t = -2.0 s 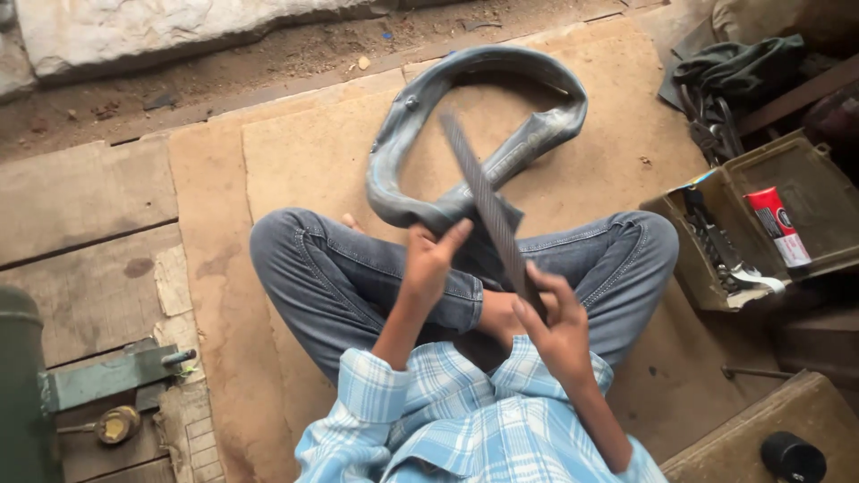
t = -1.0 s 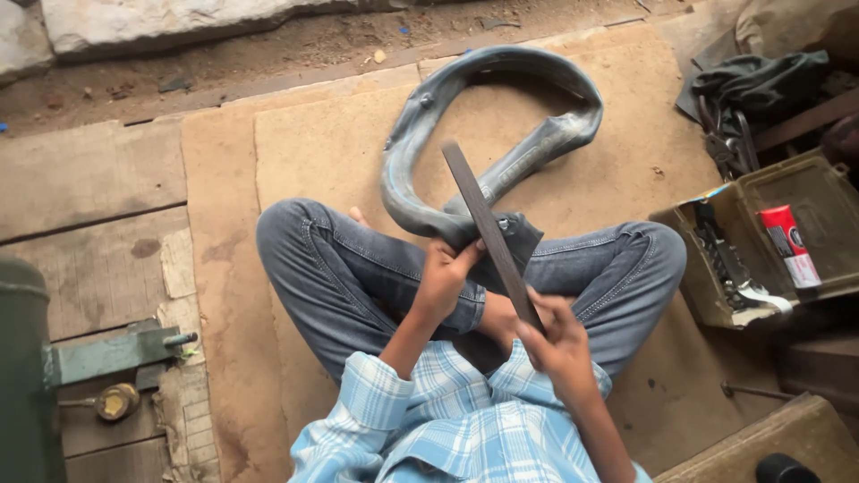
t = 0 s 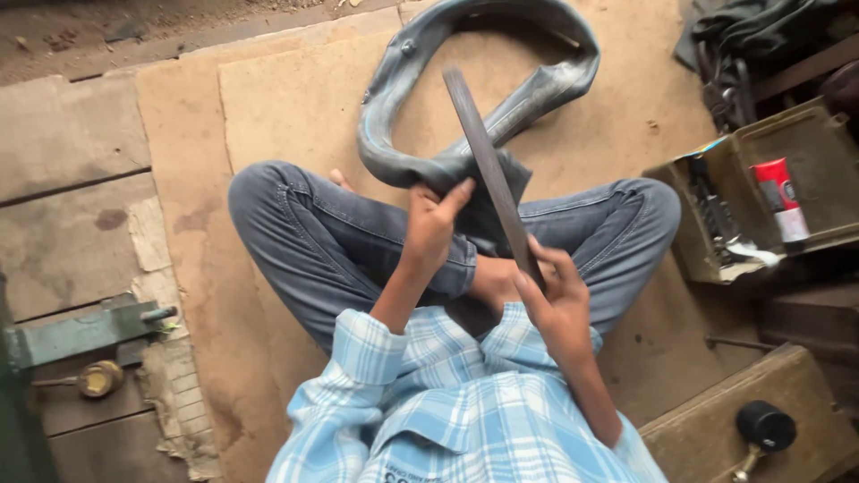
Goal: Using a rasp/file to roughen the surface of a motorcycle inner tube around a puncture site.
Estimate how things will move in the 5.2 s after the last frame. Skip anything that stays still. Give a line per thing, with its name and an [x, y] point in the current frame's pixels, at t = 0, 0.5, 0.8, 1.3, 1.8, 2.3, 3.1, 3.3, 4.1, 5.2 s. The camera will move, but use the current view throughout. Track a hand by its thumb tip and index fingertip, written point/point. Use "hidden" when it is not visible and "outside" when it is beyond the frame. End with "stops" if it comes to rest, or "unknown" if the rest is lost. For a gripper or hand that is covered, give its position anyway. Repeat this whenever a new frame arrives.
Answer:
long metal rasp file: [494, 182] [506, 123] [522, 220] [504, 165] [496, 132] [515, 221] [494, 137] [494, 168] [500, 225] [508, 143]
grey rubber inner tube: [450, 161] [462, 164] [464, 147] [466, 160] [458, 164] [459, 152] [458, 161] [456, 156] [443, 150] [464, 155]
left hand: [467, 186]/[469, 184] [483, 198]/[481, 204] [452, 164]/[439, 177] [463, 185]/[464, 189] [474, 199]/[472, 176] [468, 178]/[466, 160] [478, 201]/[479, 183] [467, 188]/[465, 168] [452, 175]/[452, 158] [490, 195]/[488, 172]
right hand: [521, 281]/[533, 253] [523, 242]/[537, 208] [541, 311]/[557, 283] [533, 275]/[531, 239] [519, 240]/[540, 208] [533, 318]/[545, 286] [506, 245]/[521, 213] [517, 267]/[526, 233] [522, 304]/[535, 276] [514, 246]/[532, 209]

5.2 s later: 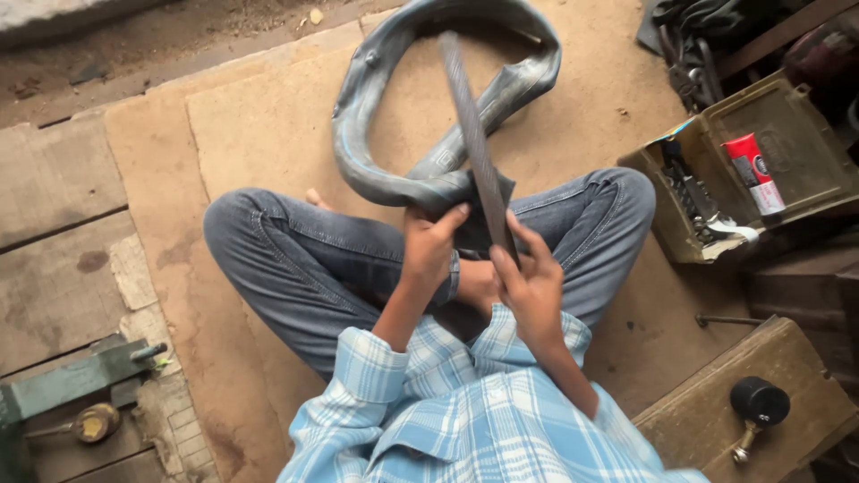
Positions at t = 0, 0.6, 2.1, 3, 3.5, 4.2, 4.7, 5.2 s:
long metal rasp file: [478, 150] [469, 156] [478, 205] [479, 217] [478, 230] [474, 222] [468, 142] [474, 195]
grey rubber inner tube: [436, 166] [429, 175] [425, 161] [430, 166] [421, 164] [419, 159] [425, 170] [428, 166]
left hand: [467, 203]/[462, 181] [455, 215]/[452, 196] [444, 185]/[443, 168] [444, 195]/[446, 181] [440, 190]/[441, 165] [437, 181]/[437, 165] [449, 202]/[445, 184] [449, 200]/[446, 179]
right hand: [494, 252]/[509, 213] [488, 254]/[477, 275] [516, 285]/[501, 310] [511, 293]/[500, 321] [519, 306]/[506, 334] [510, 304]/[499, 330] [497, 235]/[479, 264] [504, 276]/[493, 305]

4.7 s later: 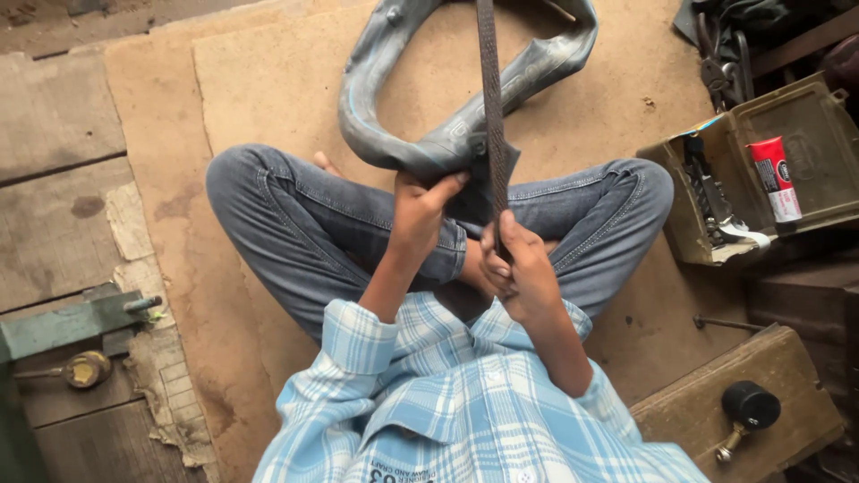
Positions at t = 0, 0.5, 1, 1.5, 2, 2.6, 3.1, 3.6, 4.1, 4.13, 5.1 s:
long metal rasp file: [493, 114] [490, 172] [468, 180] [489, 104] [492, 118] [498, 154] [526, 210] [519, 122] [508, 117] [510, 107] [523, 135]
grey rubber inner tube: [443, 140] [446, 137] [424, 127] [450, 134] [454, 135] [451, 138] [451, 127] [453, 136] [453, 141] [455, 138] [455, 133]
left hand: [464, 176]/[462, 156] [464, 175]/[463, 153] [436, 151]/[437, 131] [470, 170]/[469, 148] [473, 180]/[468, 157] [478, 191]/[473, 162] [466, 155]/[469, 137] [482, 187]/[482, 165] [490, 200]/[493, 182] [487, 196]/[490, 181] [482, 186]/[484, 166]
right hand: [511, 215]/[490, 244] [512, 259]/[498, 287] [504, 266]/[496, 289] [522, 202]/[511, 229] [511, 223]/[506, 247] [523, 242]/[518, 269] [557, 280]/[552, 303] [542, 210]/[530, 239] [523, 207]/[514, 234] [523, 201]/[511, 229] [544, 246]/[526, 276]

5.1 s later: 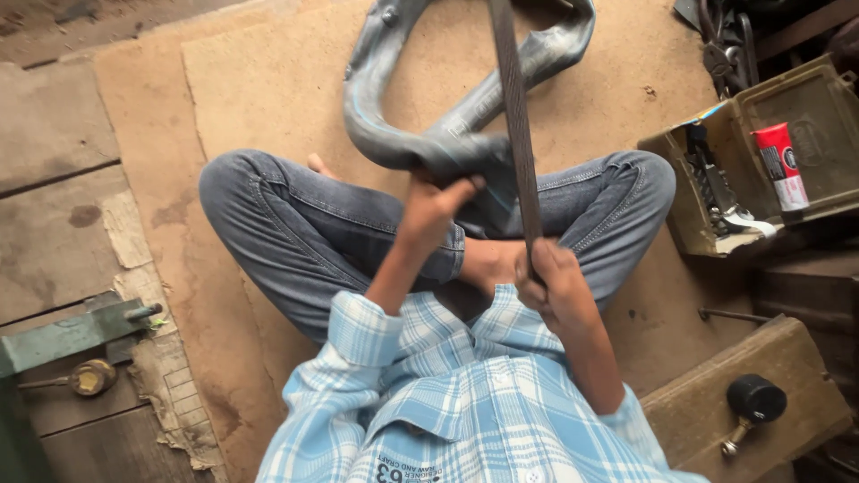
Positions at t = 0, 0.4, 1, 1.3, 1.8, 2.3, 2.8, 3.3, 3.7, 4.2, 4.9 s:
long metal rasp file: [518, 131] [505, 160] [502, 218] [503, 134] [513, 148] [507, 205] [533, 122] [508, 135] [591, 117] [525, 94] [499, 91]
left hand: [478, 184]/[480, 164] [482, 193]/[477, 163] [453, 170]/[457, 150] [473, 188]/[479, 175] [488, 207]/[486, 182] [454, 155]/[455, 130] [492, 195]/[492, 175] [482, 187]/[483, 178] [487, 186]/[484, 159] [493, 200]/[493, 183] [480, 202]/[481, 186]
right hand: [543, 244]/[525, 274] [527, 253]/[515, 282] [541, 291]/[532, 318] [530, 225]/[509, 260] [535, 242]/[521, 277] [548, 285]/[536, 312] [544, 213]/[529, 251] [523, 236]/[508, 267] [592, 224]/[570, 254] [537, 187]/[521, 222] [516, 186]/[497, 219]

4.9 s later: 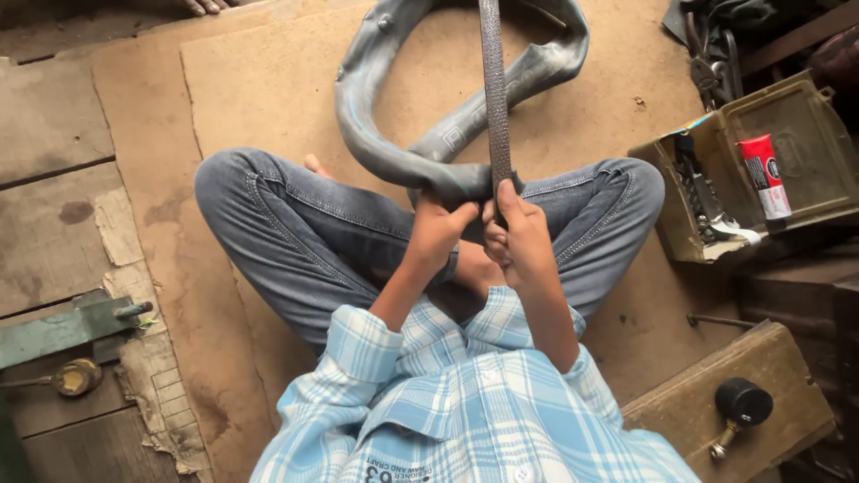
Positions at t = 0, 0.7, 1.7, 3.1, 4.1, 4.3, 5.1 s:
long metal rasp file: [495, 97] [482, 120] [537, 147] [529, 168] [492, 140] [520, 138] [537, 172]
left hand: [475, 205]/[476, 189] [464, 177]/[462, 152] [452, 167]/[454, 148] [469, 185]/[474, 170] [477, 200]/[477, 193] [480, 195]/[482, 186] [476, 174]/[480, 162]
right hand: [511, 189]/[493, 221] [507, 214]/[498, 244] [554, 253]/[543, 283] [551, 266]/[535, 298] [521, 250]/[512, 272] [533, 223]/[515, 259] [560, 268]/[548, 300]

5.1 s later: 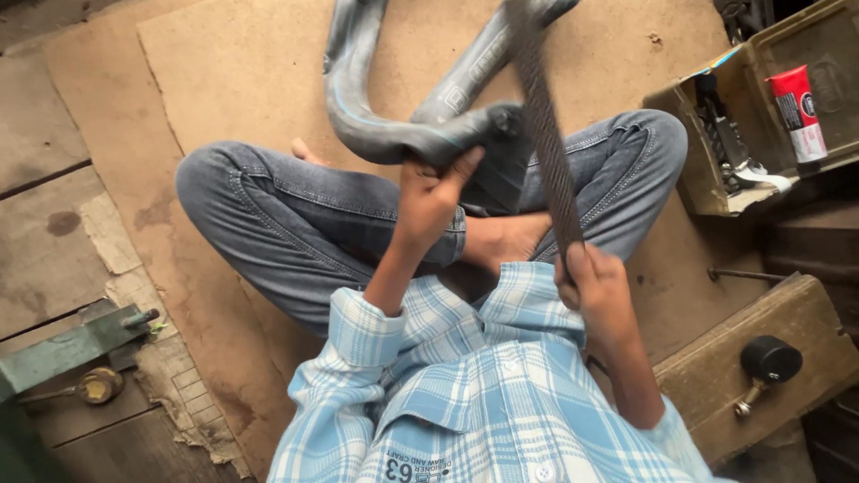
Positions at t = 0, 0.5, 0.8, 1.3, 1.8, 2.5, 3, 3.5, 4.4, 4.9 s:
long metal rasp file: [546, 141] [538, 92] [524, 174] [493, 125] [520, 99] [501, 83] [503, 180] [503, 187] [510, 189] [515, 185]
left hand: [479, 152]/[483, 137] [499, 179]/[498, 169] [468, 141]/[474, 142] [463, 159]/[465, 146] [495, 192]/[495, 182] [482, 186]/[491, 181] [467, 155]/[468, 135] [456, 142]/[461, 137] [470, 163]/[465, 141] [453, 149]/[454, 137]
right hand: [576, 245]/[565, 278] [557, 180]/[532, 223] [564, 262]/[556, 292] [526, 220]/[516, 256] [532, 196]/[518, 232] [510, 192]/[501, 229] [531, 274]/[529, 303] [542, 275]/[536, 304] [545, 274]/[537, 306] [554, 278]/[540, 306]

